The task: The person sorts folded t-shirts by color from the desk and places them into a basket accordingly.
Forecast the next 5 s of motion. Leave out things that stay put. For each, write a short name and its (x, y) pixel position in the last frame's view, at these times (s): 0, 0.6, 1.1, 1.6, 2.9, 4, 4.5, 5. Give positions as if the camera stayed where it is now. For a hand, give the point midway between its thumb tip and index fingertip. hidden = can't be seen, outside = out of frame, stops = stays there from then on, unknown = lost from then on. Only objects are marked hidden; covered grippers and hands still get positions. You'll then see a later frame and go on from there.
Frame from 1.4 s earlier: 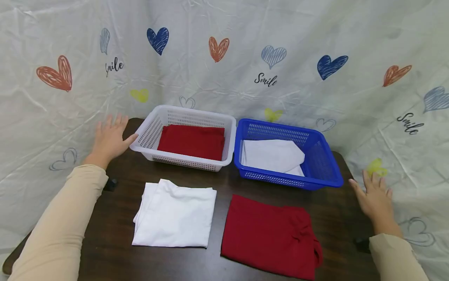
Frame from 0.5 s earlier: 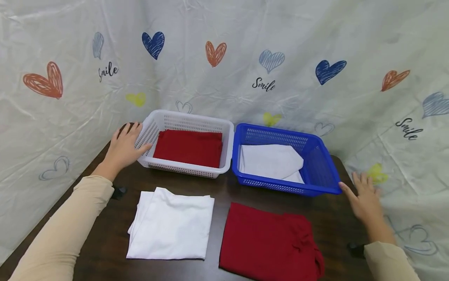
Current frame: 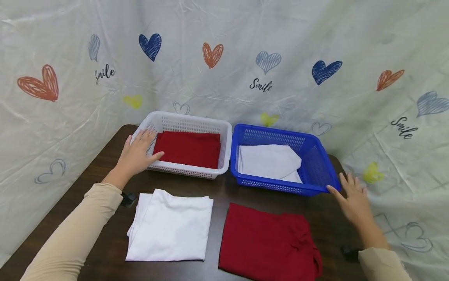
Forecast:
left hand: (164, 142) (175, 150) (187, 155) (198, 161) (218, 177) (232, 197) (234, 205) (235, 213)
right hand: (343, 180) (329, 186) (321, 188) (316, 194) (307, 205) (304, 217) (303, 225) (305, 227)

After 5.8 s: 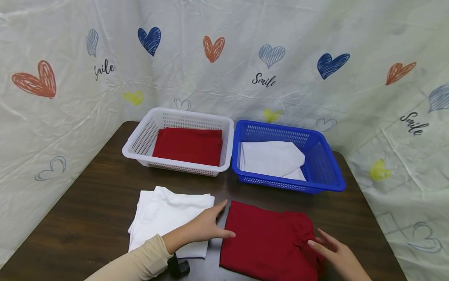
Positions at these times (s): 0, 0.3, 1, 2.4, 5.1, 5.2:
left hand: (237, 217) (237, 218) (237, 222) (242, 224) (247, 224) (246, 222)
right hand: (321, 236) (324, 240) (322, 243) (310, 247) unknown

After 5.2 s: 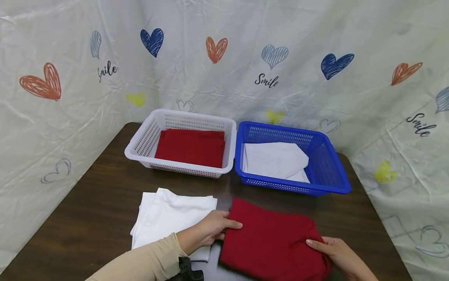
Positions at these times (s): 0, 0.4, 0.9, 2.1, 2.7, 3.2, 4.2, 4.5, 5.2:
folded red t-shirt: (273, 240) (272, 234) (270, 224) (249, 202) (240, 190) (229, 179) (217, 158) (213, 152) (204, 139)
left hand: (249, 224) (245, 215) (241, 204) (220, 183) (210, 173) (200, 162) (191, 141) (187, 135) (180, 122)
right hand: (313, 246) (311, 237) (312, 227) (292, 202) (282, 189) (272, 176) (261, 156) (255, 150) (246, 136)

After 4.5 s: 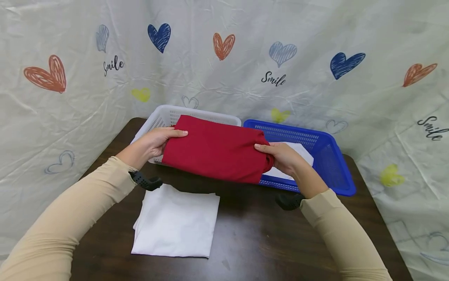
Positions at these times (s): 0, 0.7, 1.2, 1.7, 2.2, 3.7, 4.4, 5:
folded red t-shirt: (217, 150) (208, 136) (203, 129) (196, 124) (191, 123) (189, 140) (189, 142) (191, 145)
left hand: (191, 132) (185, 119) (180, 112) (174, 109) (169, 108) (170, 126) (169, 128) (165, 126)
right hand: (260, 149) (251, 134) (244, 126) (236, 121) (230, 120) (224, 135) (226, 137) (231, 135)

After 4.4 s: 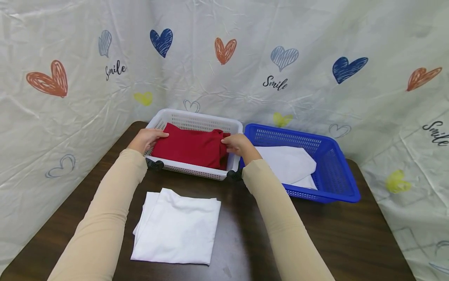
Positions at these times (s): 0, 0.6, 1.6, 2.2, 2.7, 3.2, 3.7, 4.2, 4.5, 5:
left hand: (171, 132) (166, 130) (161, 129) (156, 134) (152, 142) (147, 152) (139, 167) (136, 182) (138, 189) (137, 198)
right hand: (227, 141) (232, 139) (239, 141) (244, 148) (244, 161) (244, 176) (246, 185) (243, 197) (239, 205) (233, 213)

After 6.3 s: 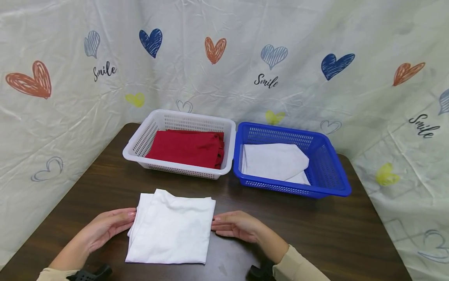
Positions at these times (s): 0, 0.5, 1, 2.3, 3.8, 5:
left hand: (141, 213) (144, 214) (145, 213) (155, 222) (158, 217) (160, 218)
right hand: (220, 219) (218, 219) (213, 218) (210, 222) (208, 218) (211, 218)

